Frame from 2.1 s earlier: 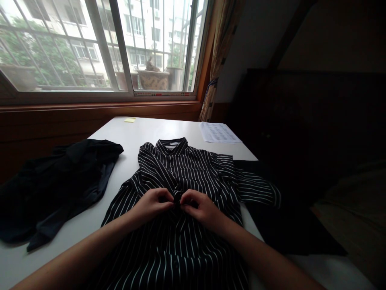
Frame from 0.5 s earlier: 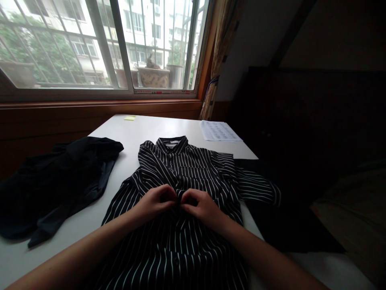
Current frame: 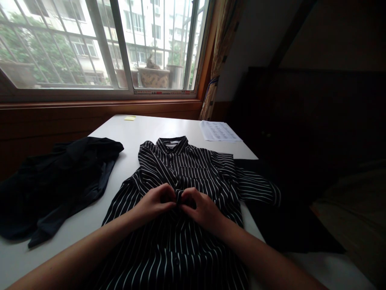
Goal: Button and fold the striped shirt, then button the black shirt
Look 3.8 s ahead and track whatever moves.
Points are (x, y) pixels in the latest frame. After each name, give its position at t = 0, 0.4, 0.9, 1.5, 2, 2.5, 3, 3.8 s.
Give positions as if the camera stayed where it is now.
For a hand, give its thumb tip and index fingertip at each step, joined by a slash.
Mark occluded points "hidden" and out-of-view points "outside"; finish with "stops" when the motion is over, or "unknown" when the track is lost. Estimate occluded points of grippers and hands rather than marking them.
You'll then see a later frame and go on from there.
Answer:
right hand: (183, 208)/(182, 198) (181, 207)/(176, 204) (183, 206)/(180, 207) stops

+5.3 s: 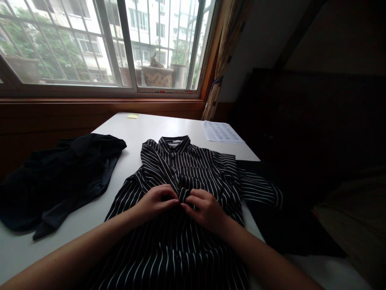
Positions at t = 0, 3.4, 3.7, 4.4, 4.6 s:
black shirt with white stripes: (180, 215) (166, 215) (166, 215) (167, 212) (172, 214)

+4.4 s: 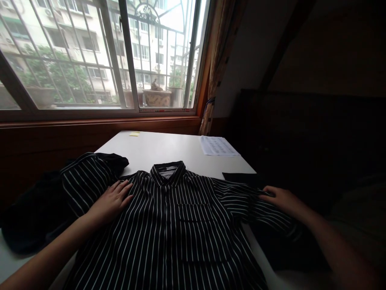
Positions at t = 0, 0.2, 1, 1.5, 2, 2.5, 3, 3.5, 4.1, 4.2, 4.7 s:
black shirt with white stripes: (168, 230) (173, 232) (171, 228) (172, 226) (171, 225) (172, 222) (173, 225) (172, 224) (172, 225) stops
left hand: (130, 196)/(132, 185) (133, 192)/(132, 184) (151, 168)/(153, 169) (156, 175)/(159, 176) (159, 165)/(161, 165) (164, 162)/(167, 161) (149, 166)/(151, 160) (151, 167)/(154, 163) (139, 174)/(137, 168) (139, 175)/(137, 168) (137, 174)/(133, 167)
right hand: (260, 196)/(263, 199) (289, 214)/(295, 218) (187, 184)/(186, 176) (196, 177)/(192, 170) (188, 167)/(184, 167) (188, 166)/(184, 158) (195, 169)/(192, 161) (167, 162)/(169, 157) (167, 165)/(165, 160) (166, 164)/(164, 159) (152, 186)/(153, 175)

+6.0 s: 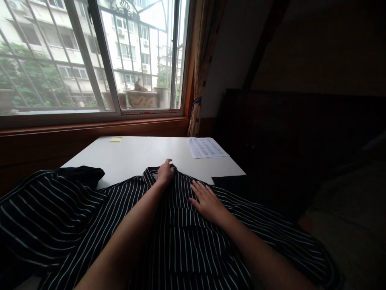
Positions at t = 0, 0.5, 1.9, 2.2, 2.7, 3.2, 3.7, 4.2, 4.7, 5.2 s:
black shirt with white stripes: (159, 238) (158, 239) (154, 245) (154, 245) (155, 245) (155, 245) (155, 239) (155, 239) (155, 243) (160, 242)
left hand: (175, 166)/(172, 162) (176, 172)/(179, 164) (148, 200)/(154, 191) (141, 192)/(145, 182) (148, 179)/(148, 171) (153, 189)/(155, 178) unknown
right hand: (190, 199)/(191, 185) (194, 197)/(195, 184) (170, 218)/(170, 198) (150, 215)/(150, 198) unknown

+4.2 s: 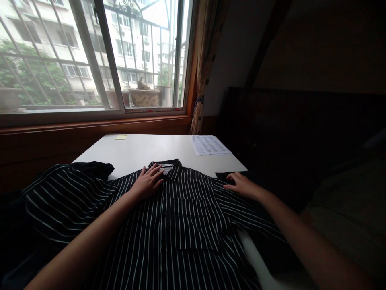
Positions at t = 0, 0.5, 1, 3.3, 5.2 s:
black shirt with white stripes: (163, 229) (164, 232) (168, 231) (164, 238) (165, 234)
left hand: (161, 180)/(164, 170) (208, 197)/(210, 188) (208, 186)/(207, 177) unknown
right hand: (222, 184)/(223, 179) (260, 209)/(259, 207) (280, 192)/(281, 198) (236, 279)/(217, 259) (270, 181)/(276, 185)

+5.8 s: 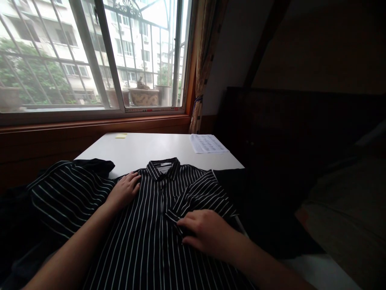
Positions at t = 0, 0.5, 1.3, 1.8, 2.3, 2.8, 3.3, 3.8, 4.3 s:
black shirt with white stripes: (164, 228) (164, 229) (165, 230) (164, 229) (165, 229) (165, 228) (169, 228) (173, 226) (172, 222)
left hand: (139, 184)/(141, 176) (140, 182)/(143, 177) (170, 225)/(181, 198) (158, 208)/(162, 199) (162, 213)/(169, 202) (169, 207)/(175, 199) (205, 171)/(201, 168) (203, 168)/(201, 165) (205, 182)/(211, 178)
right hand: (187, 237)/(182, 223) (202, 238)/(197, 237) (206, 257)/(197, 254) (233, 224)/(231, 222) (227, 221)/(223, 209) (237, 216)/(229, 211) (236, 217)/(228, 214) (240, 218)/(234, 218) (240, 215)/(228, 205)

